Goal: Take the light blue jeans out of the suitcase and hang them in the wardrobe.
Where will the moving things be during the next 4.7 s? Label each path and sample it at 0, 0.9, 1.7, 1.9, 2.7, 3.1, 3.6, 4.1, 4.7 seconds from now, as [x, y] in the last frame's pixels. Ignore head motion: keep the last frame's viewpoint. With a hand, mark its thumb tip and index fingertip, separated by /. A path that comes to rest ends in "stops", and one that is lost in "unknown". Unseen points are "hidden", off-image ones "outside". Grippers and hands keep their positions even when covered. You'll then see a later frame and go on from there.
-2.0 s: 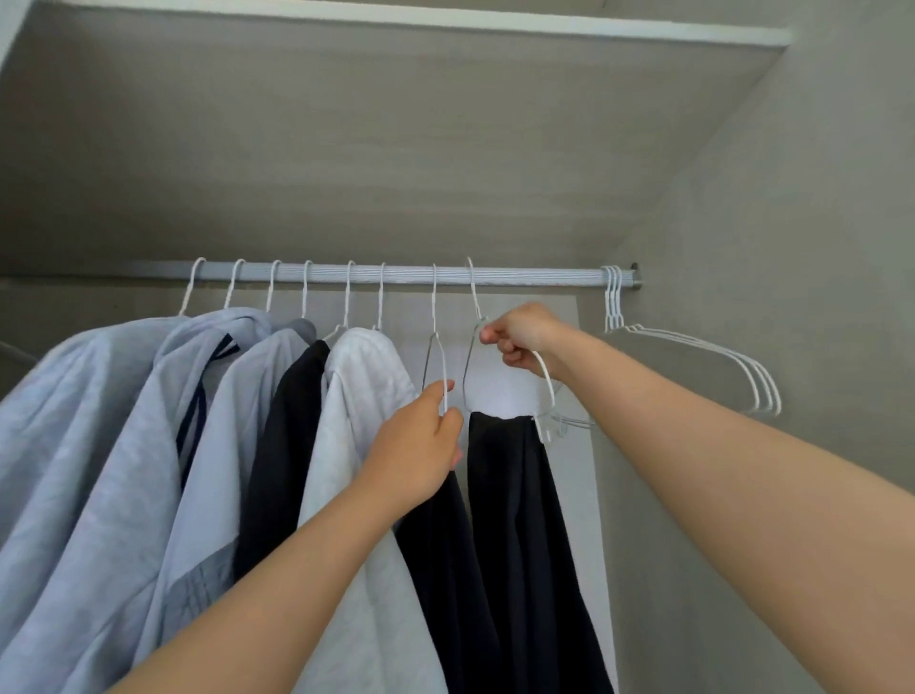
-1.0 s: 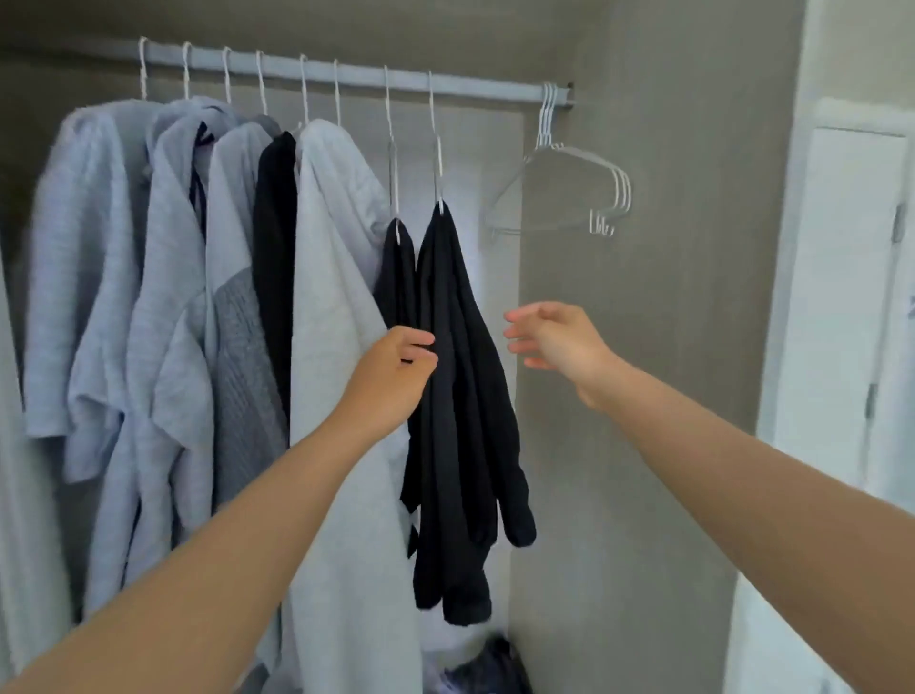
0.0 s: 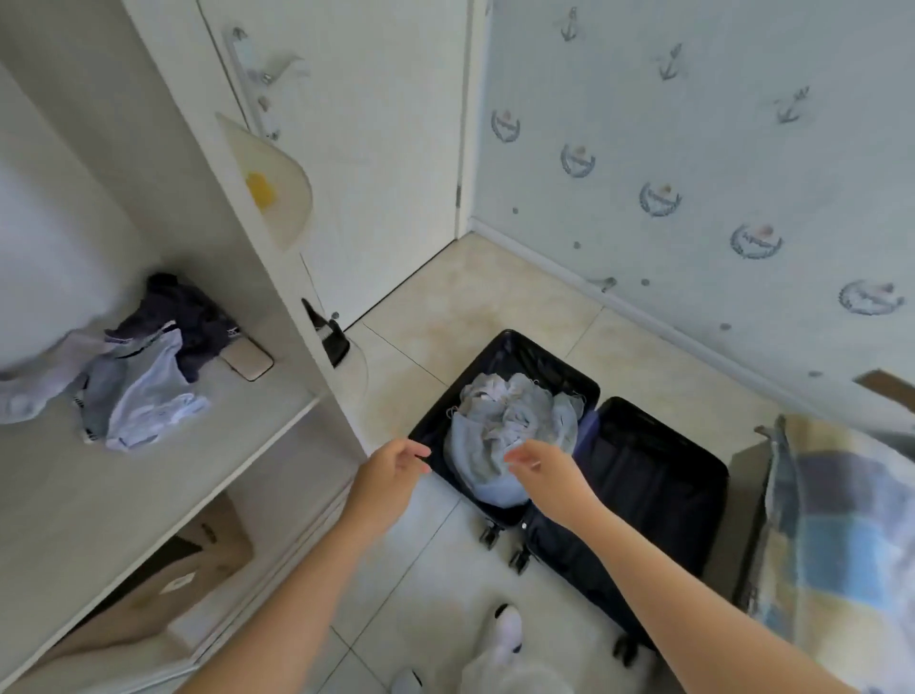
light blue jeans: [512, 436] [512, 436] [526, 440] [526, 436] [540, 387] [542, 400] [506, 495] [427, 651] outside
left hand: [414, 465]/[431, 458] [491, 441]/[498, 441] [507, 448]/[502, 438] [500, 441]/[497, 437] [504, 391]/[499, 385] [501, 386]/[488, 387] [438, 483]/[432, 492] [314, 685]/[305, 643] outside
right hand: [516, 465]/[506, 470] [542, 470]/[536, 470] [516, 470]/[519, 476] [519, 472]/[522, 472] [560, 410]/[562, 403] [576, 395]/[568, 396] [534, 434]/[530, 443] [480, 517]/[477, 495] [455, 481]/[432, 422]

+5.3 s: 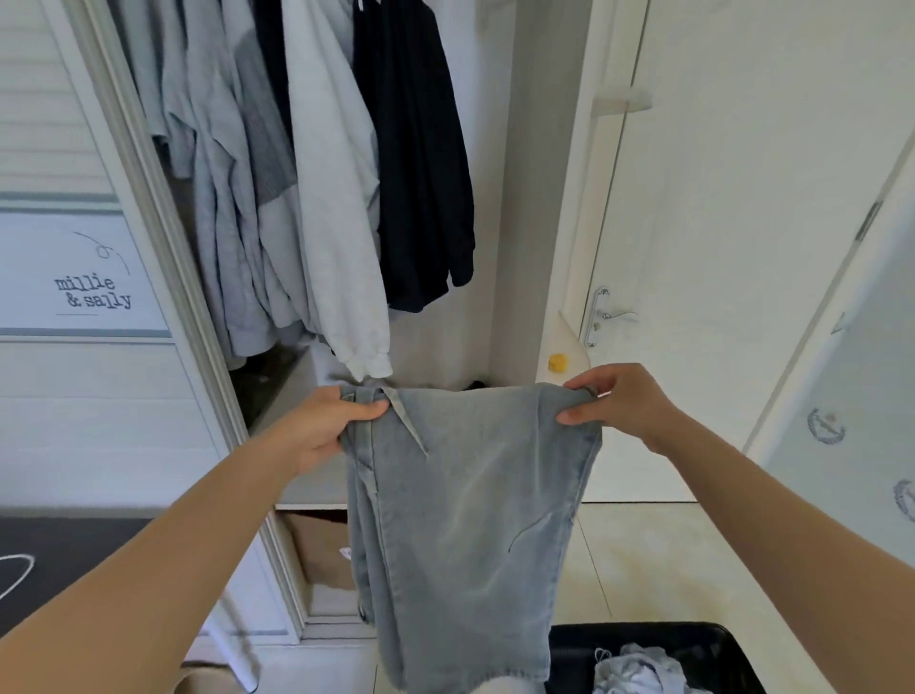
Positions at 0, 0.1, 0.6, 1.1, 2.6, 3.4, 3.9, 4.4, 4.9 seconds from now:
light blue jeans: [460, 522] [451, 488] [390, 287] [384, 174] [400, 130] [392, 267] [419, 339] [369, 343] [339, 449]
white wire hanger: hidden hidden outside outside outside outside [536, 2] [472, 112] [488, 339]
left hand: [395, 403]/[391, 397] [389, 358]/[386, 356] [358, 150]/[358, 160] [339, 29]/[343, 40] [365, 8]/[364, 21] [375, 152]/[372, 163] [377, 207]/[369, 218] [348, 165]/[343, 178] [372, 302]/[356, 307]
right hand: [558, 425]/[562, 395] [558, 397]/[565, 377] [511, 196]/[483, 188] [482, 14]/[482, 5] outside [497, 26]/outside [531, 5]/[532, 7] [483, 97]/[489, 91] [476, 286]/[493, 331]

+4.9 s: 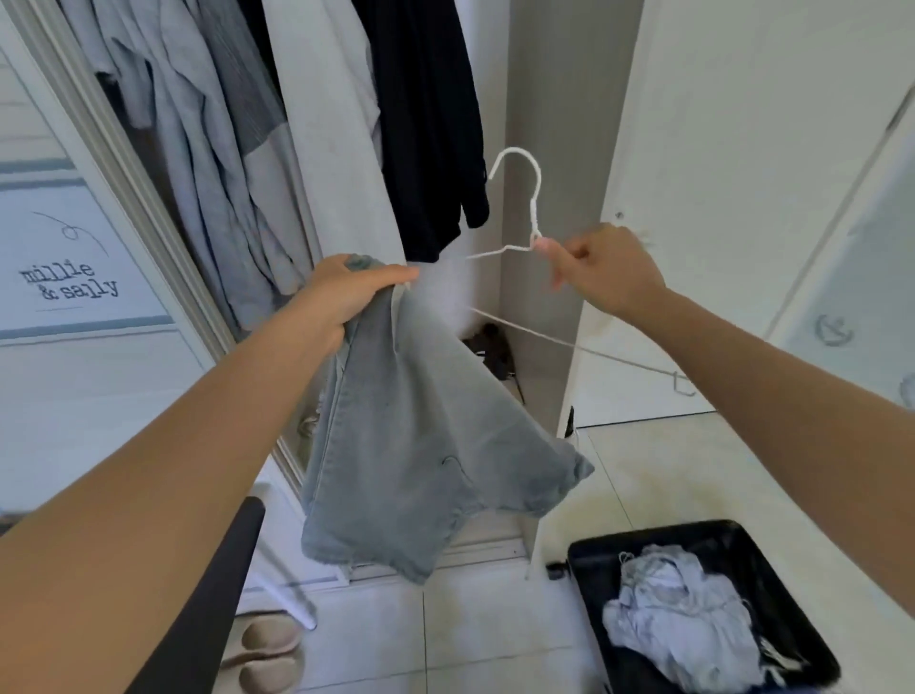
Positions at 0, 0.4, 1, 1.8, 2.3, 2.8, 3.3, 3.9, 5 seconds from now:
light blue jeans: [407, 436] [449, 528] [452, 472] [440, 526] [469, 531] [488, 442] [476, 489] [490, 485] [501, 505]
white wire hanger: [550, 293] [558, 462] [587, 517] [531, 437] [552, 416] [592, 502] [550, 434] [528, 363] [506, 368]
left hand: [423, 267]/[398, 274] [428, 378]/[431, 366] [423, 294]/[411, 294] [420, 343]/[425, 349] [433, 378]/[435, 384] [454, 273]/[457, 276] [464, 322]/[472, 331] [448, 427]/[470, 453] [464, 396]/[464, 397]
right hand: [542, 235]/[560, 285] [553, 436]/[547, 430] [611, 499]/[597, 498] [558, 395]/[544, 405] [603, 368]/[583, 377] [570, 427]/[553, 436] [567, 418]/[549, 422] [585, 350]/[563, 352] [555, 354]/[533, 372]

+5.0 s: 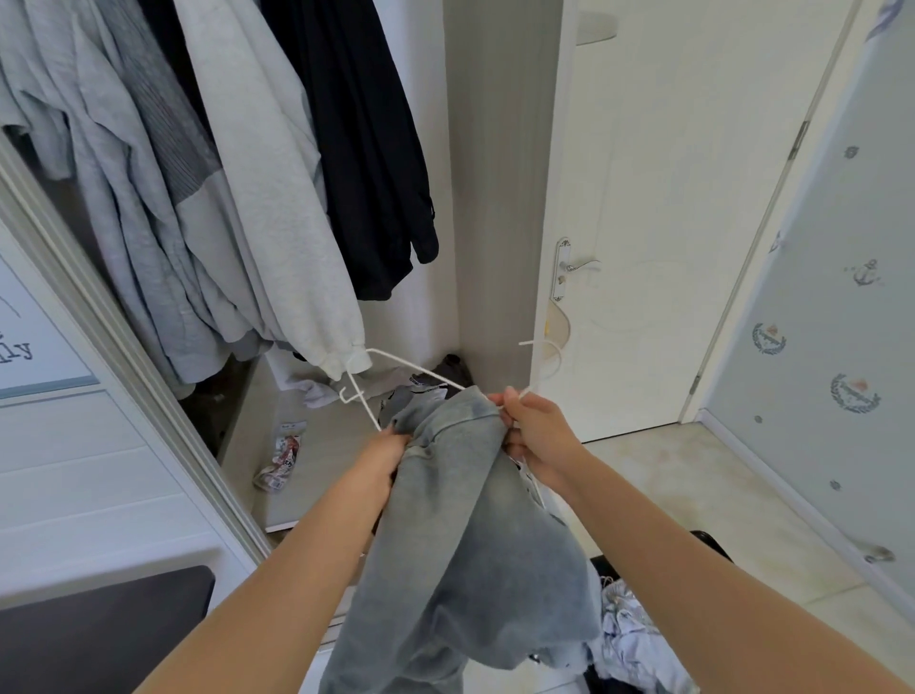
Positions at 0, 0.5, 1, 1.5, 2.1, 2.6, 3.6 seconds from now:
light blue jeans: [465, 551] [488, 561] [459, 513] [453, 511] [451, 520] [427, 511] [484, 440]
white wire hanger: [457, 408] [525, 431] [563, 475] [477, 350] [478, 365] [464, 307] [444, 139]
left hand: [421, 437]/[421, 438] [457, 467]/[440, 461] [444, 390]/[443, 397] [436, 401]/[436, 387] [407, 447]/[421, 419] [376, 393]/[378, 382] [398, 369]/[406, 373]
right hand: [507, 388]/[486, 408] [557, 380]/[541, 395] [542, 398]/[531, 423] [536, 311]/[516, 323] [500, 285]/[500, 329] [478, 205]/[463, 246] outside/[440, 21]

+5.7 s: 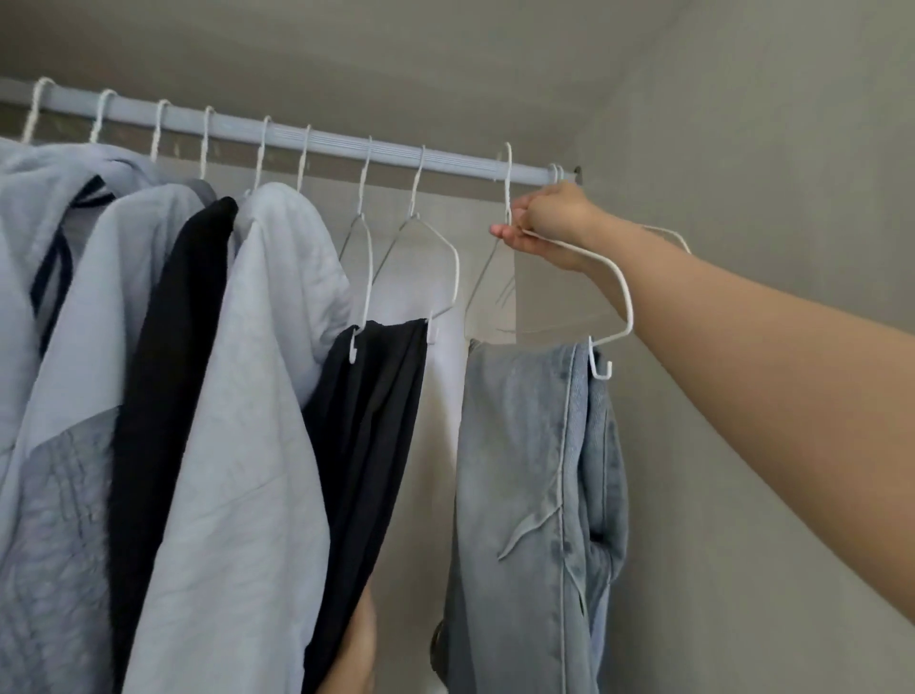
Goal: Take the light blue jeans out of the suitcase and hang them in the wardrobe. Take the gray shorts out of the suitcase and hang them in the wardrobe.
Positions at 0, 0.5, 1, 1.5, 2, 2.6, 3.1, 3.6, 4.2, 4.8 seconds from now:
light blue jeans: [532, 508] [498, 518] [461, 528] outside stops
white wire hanger: [536, 283] [499, 270] [462, 256] stops

